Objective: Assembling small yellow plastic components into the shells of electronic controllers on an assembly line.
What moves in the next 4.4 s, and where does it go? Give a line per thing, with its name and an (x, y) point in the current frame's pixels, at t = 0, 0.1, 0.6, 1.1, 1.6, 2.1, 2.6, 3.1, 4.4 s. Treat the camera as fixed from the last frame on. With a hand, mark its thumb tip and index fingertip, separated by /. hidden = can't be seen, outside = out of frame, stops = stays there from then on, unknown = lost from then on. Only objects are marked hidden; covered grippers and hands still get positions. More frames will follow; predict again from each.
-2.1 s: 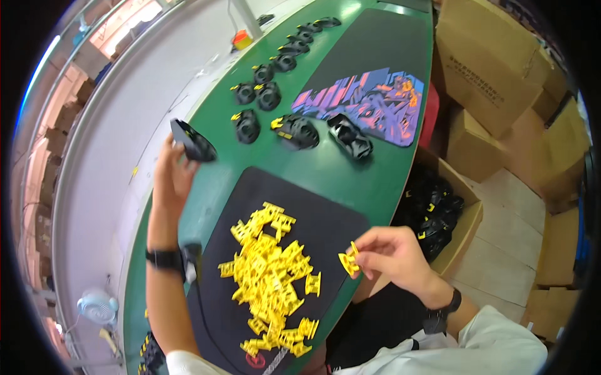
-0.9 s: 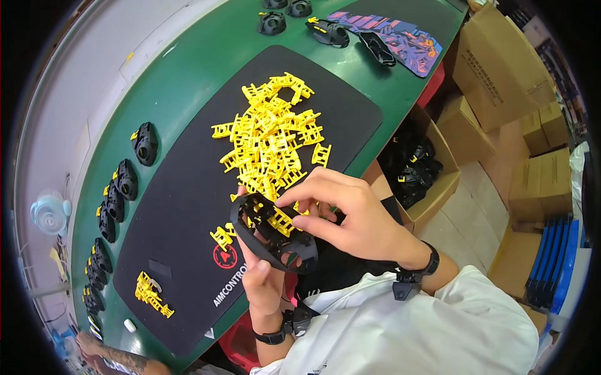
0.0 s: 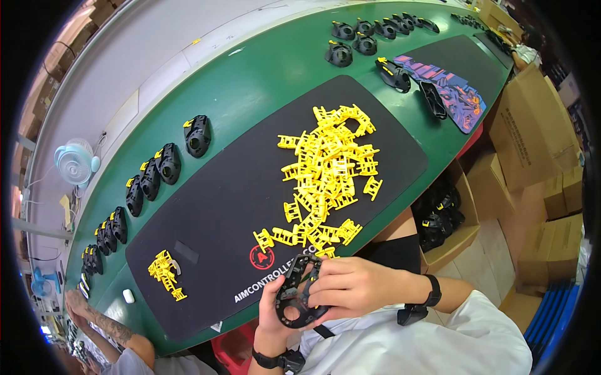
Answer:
black controller shell: (300, 291) (290, 300) (268, 287) (287, 283) (294, 286) (291, 301) (192, 156) (203, 129) (203, 129)
black controller shell: (339, 54) (339, 54) (339, 54) (339, 54) (339, 54) (339, 54) (339, 54) (339, 54) (331, 255)
small yellow plastic component: (312, 280) (299, 292) (283, 289) (303, 287) (307, 289) (301, 290) hidden hidden hidden
small yellow plastic component: hidden hidden hidden hidden hidden hidden hidden (346, 205) (337, 242)
left hand: (277, 275)/(314, 264) (264, 285)/(305, 269) (224, 283)/(269, 256) (249, 272)/(294, 250) (249, 271)/(295, 250) (264, 286)/(303, 272) (205, 156)/(177, 133) (289, 74)/(262, 66) (338, 276)/(288, 212)
right hand: (323, 321)/(314, 303) (312, 329)/(304, 311) (297, 320)/(285, 295) (314, 316)/(306, 290) (319, 318)/(308, 291) (313, 332)/(303, 311) (265, 237)/(250, 228) (351, 211)/(344, 196) (344, 237)/(347, 228)

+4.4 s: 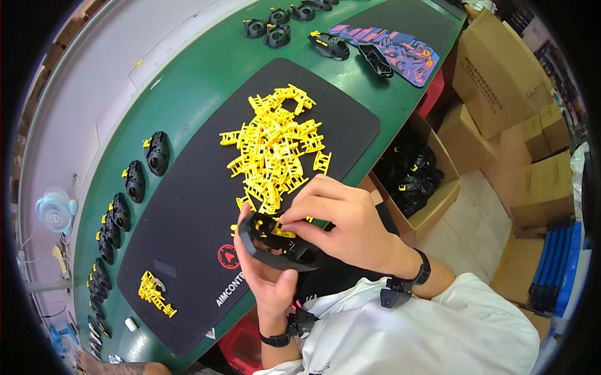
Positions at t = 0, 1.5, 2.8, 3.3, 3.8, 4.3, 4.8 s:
black controller shell: (279, 244) (170, 128) (156, 147) stops
black controller shell: (254, 28) (254, 28) (254, 248) (271, 247) (269, 237) (277, 244) (283, 267)
small yellow plastic component: hidden (229, 221) (268, 228) (280, 228) (275, 226) (287, 232) (291, 252)
left hand: (294, 264)/(236, 210) (179, 131)/(151, 117) (270, 280)/(199, 218) (294, 274)/(219, 221) (282, 261)/(220, 210) (256, 249)/(258, 198) (241, 253)/(284, 230)
right hand: (292, 223)/(290, 212) (231, 228)/(228, 212) (279, 229)/(272, 215) (285, 227)/(280, 215) (281, 222)/(273, 208) (295, 246)/(295, 230) (312, 296)/(299, 273)

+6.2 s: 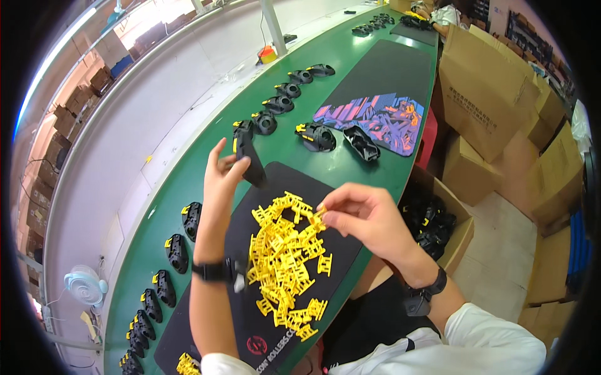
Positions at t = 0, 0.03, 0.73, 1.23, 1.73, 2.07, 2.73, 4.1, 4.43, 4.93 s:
black controller shell: (249, 159) (253, 171) (299, 332) (282, 334) (280, 328) (280, 344) (206, 234) (195, 243) stops
black controller shell: (244, 128) (244, 128) (244, 128) (244, 128) (244, 128) (244, 128) (244, 128) (276, 319) (286, 318) (284, 316)
small yellow plastic component: (319, 218) (322, 217) (301, 319) (293, 321) (289, 319) (293, 330) hidden hidden hidden hidden
left hand: (246, 164)/(229, 143) (243, 174)/(232, 147) (314, 346)/(258, 300) (257, 347)/(262, 304) (255, 330)/(271, 297) (256, 335)/(283, 314) (213, 235)/(192, 220) (287, 334)/(239, 291) (302, 334)/(251, 293) (301, 332)/(253, 294)
right hand: (324, 222)/(320, 211) (327, 221)/(324, 209) (312, 312)/(302, 310) (301, 324)/(296, 312) (295, 328)/(294, 312) (313, 363)/(299, 348) (257, 251)/(250, 245) (288, 300)/(279, 293) (299, 298)/(294, 294) (297, 304)/(293, 299)

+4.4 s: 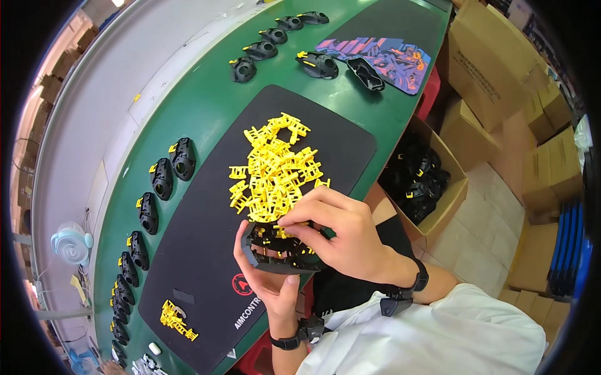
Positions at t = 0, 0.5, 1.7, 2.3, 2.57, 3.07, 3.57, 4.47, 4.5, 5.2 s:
black controller shell: (282, 249) (279, 249) (276, 282) (191, 133) (189, 140) stops
black controller shell: (243, 69) (243, 69) (243, 69) (243, 69) (243, 69) (245, 101) (288, 245) (286, 249) (285, 249) (281, 238)
small yellow plastic component: (283, 232) (281, 236) (283, 266) hidden hidden hidden hidden hidden hidden hidden
small yellow plastic component: hidden hidden hidden hidden (247, 135) (321, 117) (294, 226) (294, 241) (294, 240) (283, 231)
left hand: (297, 272)/(238, 224) (296, 271)/(241, 226) (246, 271)/(277, 255) (200, 130)/(175, 126) (225, 92)/(198, 88) (244, 114)/(213, 78) (320, 273)/(237, 214) (263, 254)/(267, 219) (264, 253)/(267, 219) (281, 243)/(258, 214)
right hand: (295, 228)/(291, 221) (291, 236)/(288, 229) (304, 313)/(295, 291) (242, 172)/(232, 162) (251, 138)/(245, 128) (324, 125)/(317, 115) (302, 222)/(296, 212) (301, 247)/(295, 235) (301, 247)/(294, 235) (297, 233)/(287, 213)

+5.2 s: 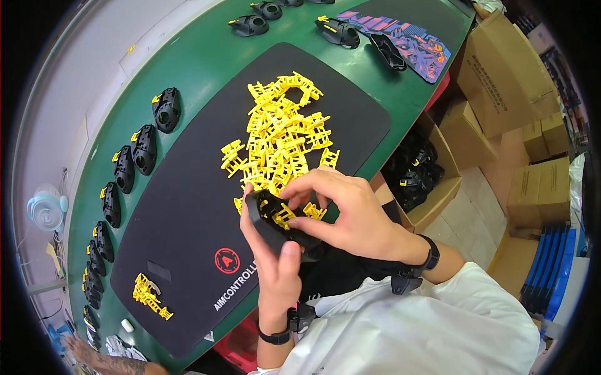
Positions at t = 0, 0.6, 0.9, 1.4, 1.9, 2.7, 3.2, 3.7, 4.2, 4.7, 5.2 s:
black controller shell: (280, 225) (273, 241) (271, 240) (279, 235) (274, 241) (179, 103) (177, 103) stops
black controller shell: (250, 25) (250, 25) (250, 25) (250, 25) (250, 25) (250, 25) (233, 36) (247, 158) (284, 228) (283, 217) (275, 222)
small yellow plastic component: (283, 217) (286, 220) (282, 222) (294, 227) (287, 226) hidden hidden hidden hidden hidden hidden
small yellow plastic component: hidden hidden hidden hidden hidden (223, 158) (306, 95) (266, 171) (275, 203) (280, 208) (283, 217)
left hand: (281, 232)/(251, 191) (289, 268)/(226, 208) (286, 266)/(221, 208) (256, 245)/(253, 186) (229, 229)/(266, 200) (188, 96)/(162, 92) (239, 42)/(223, 39) (232, 210)/(170, 142) (291, 247)/(202, 198) (283, 243)/(222, 189) (243, 237)/(247, 186)
right hand: (298, 219)/(290, 195) (299, 220)/(291, 206) (292, 220)/(285, 209) (294, 224)/(285, 215) (316, 281)/(298, 245) (231, 150)/(222, 149) (309, 100)/(304, 90) (282, 164)/(272, 146) (283, 200)/(281, 188) (290, 205)/(282, 193) (291, 225)/(286, 209)

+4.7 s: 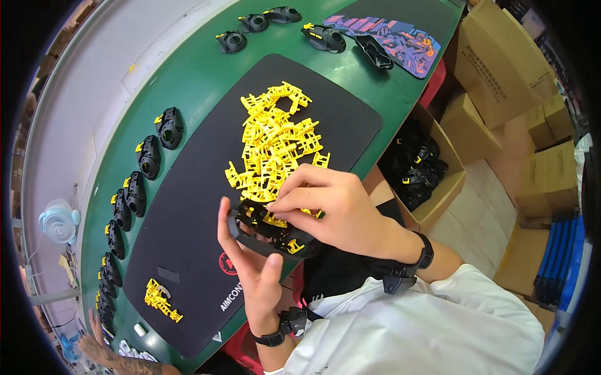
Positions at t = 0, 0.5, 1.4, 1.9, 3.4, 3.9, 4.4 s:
black controller shell: (270, 232) (264, 235) (252, 252) (182, 99) stops
black controller shell: (232, 41) (232, 41) (232, 41) (232, 41) (279, 191) (283, 196) (283, 195)
small yellow plastic component: (275, 218) (280, 227) (268, 238) hidden hidden hidden hidden
left hand: (279, 252)/(220, 202) (240, 248)/(245, 197) (224, 254)/(261, 226) (195, 102)/(170, 97) (305, 213)/(227, 166) (312, 216)/(230, 177) (314, 218)/(235, 178)
right hand: (285, 215)/(276, 204) (288, 234)/(282, 219) (293, 286)/(278, 263) (245, 117)/(245, 109) (287, 174)/(280, 160) (288, 181)/(288, 171) (291, 177)/(293, 173)

